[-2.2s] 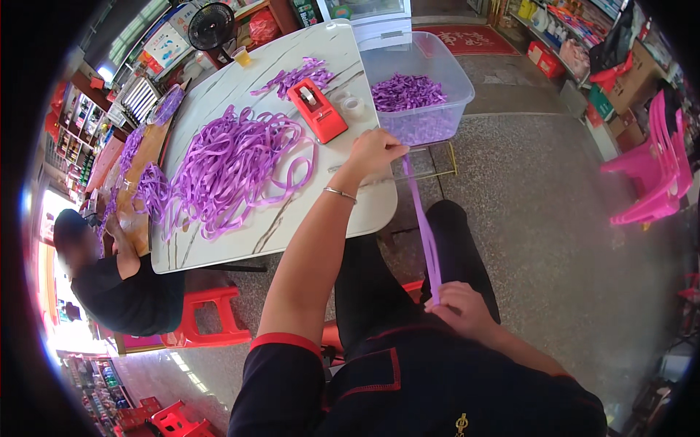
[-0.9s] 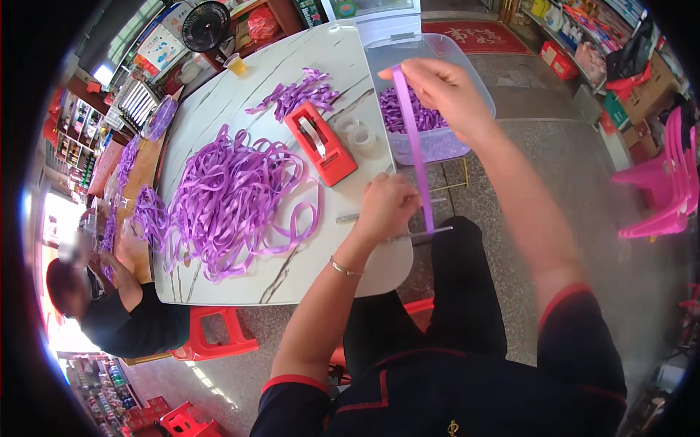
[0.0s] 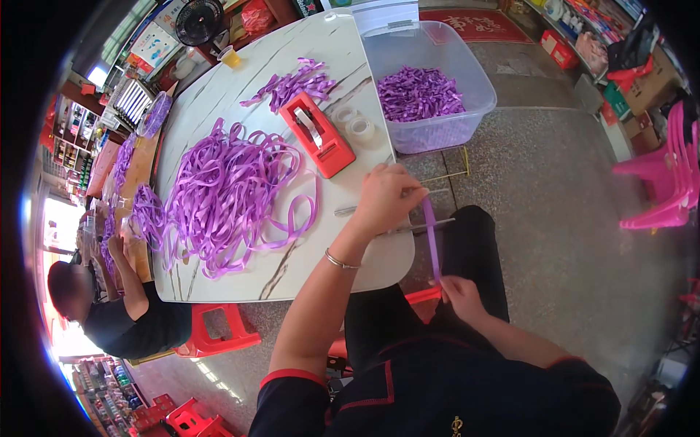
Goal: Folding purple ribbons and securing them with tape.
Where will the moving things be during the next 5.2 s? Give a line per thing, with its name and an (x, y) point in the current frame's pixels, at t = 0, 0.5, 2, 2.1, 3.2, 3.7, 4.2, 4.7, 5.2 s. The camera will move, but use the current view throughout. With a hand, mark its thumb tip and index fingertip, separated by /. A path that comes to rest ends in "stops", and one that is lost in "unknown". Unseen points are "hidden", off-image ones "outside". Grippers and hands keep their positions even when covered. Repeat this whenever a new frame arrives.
purple ribbon: (432, 240) (429, 217) (425, 206) (425, 207) (428, 215) (430, 214) (429, 216) (434, 228) (432, 220)
piece of clear tape: hidden hidden hidden hidden hidden (319, 131) (329, 156) (359, 153) (429, 205)
left hand: (421, 193)/(416, 192) (417, 189)/(413, 189) (419, 191)/(413, 189) (420, 193)/(414, 190) (419, 251)/(434, 229) stops
right hand: (442, 280)/(433, 282) (455, 232)/(439, 231) (431, 226)/(427, 225) (431, 227)/(427, 226) (414, 166)/(408, 174) (319, 132)/(324, 137) (331, 163)/(337, 167) (361, 156)/(369, 154) (427, 204)/(439, 203)

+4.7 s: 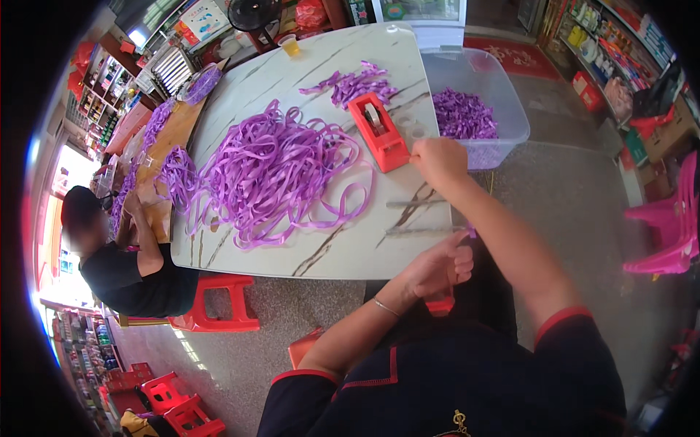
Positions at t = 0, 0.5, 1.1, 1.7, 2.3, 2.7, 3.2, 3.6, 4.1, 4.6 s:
piece of clear tape: (411, 157) (467, 212) hidden hidden hidden hidden hidden hidden hidden hidden
right hand: (413, 160)/(420, 160) (466, 210)/(475, 212) (468, 219)/(476, 214) (473, 208)/(465, 213) (456, 216)/(450, 220) (472, 209)/(469, 217) (473, 215)/(472, 222) (473, 216)/(473, 221) (457, 220)/(451, 224) (457, 218)/(447, 222)

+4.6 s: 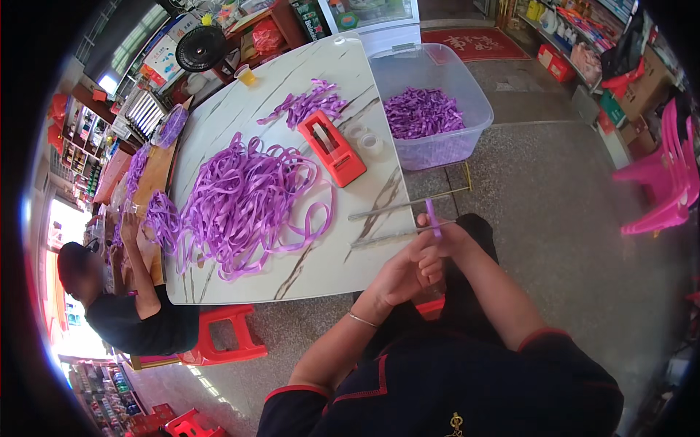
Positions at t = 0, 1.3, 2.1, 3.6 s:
left hand: (425, 249)/(444, 230) (424, 251)/(438, 233) (427, 246)/(446, 238) (316, 215)/(318, 209)
right hand: (428, 217)/(418, 222) (431, 214)/(427, 219) (437, 198)/(430, 210) (405, 259)/(407, 265)

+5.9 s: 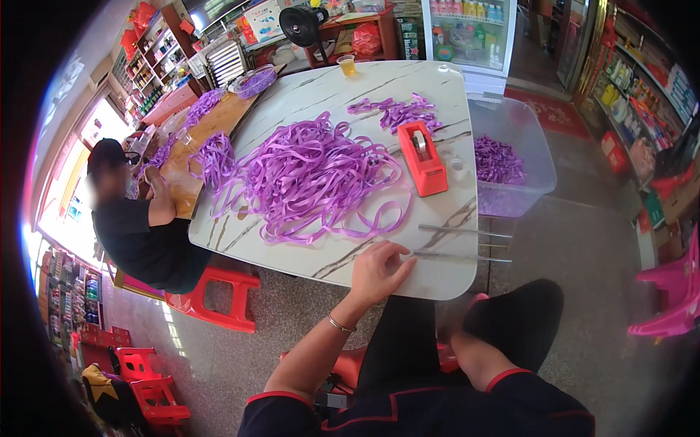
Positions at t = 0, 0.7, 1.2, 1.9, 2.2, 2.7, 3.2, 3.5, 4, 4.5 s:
purple ribbon: hidden hidden (382, 216) (497, 137) (485, 190) (560, 235) (571, 292) (552, 285) (533, 291) (530, 270)
left hand: (410, 262)/(404, 254) (379, 217)/(372, 218) (372, 200)/(370, 199) (495, 101)/(496, 119) (429, 138)/(434, 151) (465, 249)/(471, 231) (538, 321)/(547, 319) (537, 308)/(543, 313) (536, 289)/(540, 306) (534, 274)/(539, 278)
right hand: (434, 333)/(436, 333) (453, 339)/(457, 338) (448, 340)/(447, 339) (461, 238)/(488, 171) (517, 247)/(506, 254) (618, 249)/(621, 248) (623, 244)/(624, 241) (596, 267)/(573, 267) (546, 288)/(539, 293) (550, 282)/(546, 275)

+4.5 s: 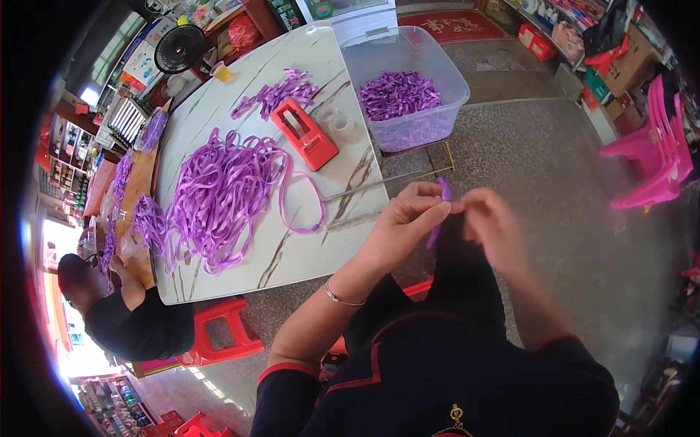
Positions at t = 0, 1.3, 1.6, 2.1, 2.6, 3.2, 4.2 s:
purple ribbon: (442, 205) (460, 214) (459, 215) (417, 267) (421, 249) (409, 185) (418, 241)
left hand: (445, 210)/(457, 210) (389, 228)/(394, 238) (388, 233)/(397, 218) (389, 251)/(410, 229) (412, 240)/(416, 256) (392, 170)/(395, 163) (401, 171)/(394, 171)
right hand: (471, 210)/(464, 204) (524, 196)/(524, 172) (509, 222)/(515, 200) (436, 234)/(427, 257) (440, 245)/(441, 245) (423, 183)/(420, 186) (435, 308)/(434, 310)

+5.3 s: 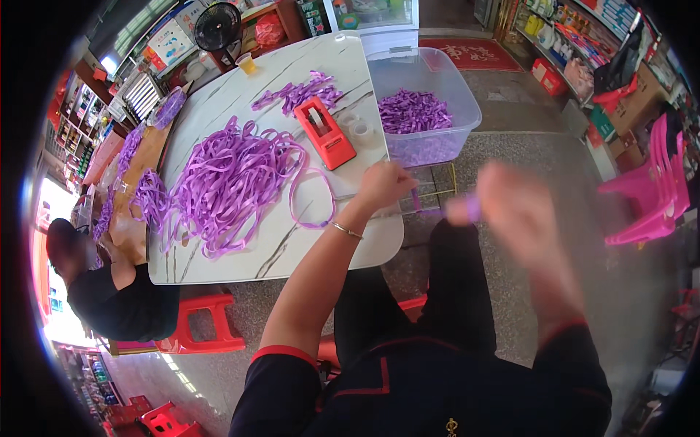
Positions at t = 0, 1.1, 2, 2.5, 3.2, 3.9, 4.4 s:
purple ribbon: (437, 208) (425, 239) (416, 209) (419, 205) stops
left hand: (411, 182)/(403, 182) (413, 188)/(409, 187) (413, 186)/(407, 186) (414, 187)/(406, 189) (412, 227)/(422, 217) stops
right hand: (478, 212)/(458, 207) (440, 284)/(431, 289) (422, 215)/(416, 218) (422, 222)/(421, 222) (425, 219)/(422, 226) (345, 120)/(346, 122) (329, 129)/(335, 135)

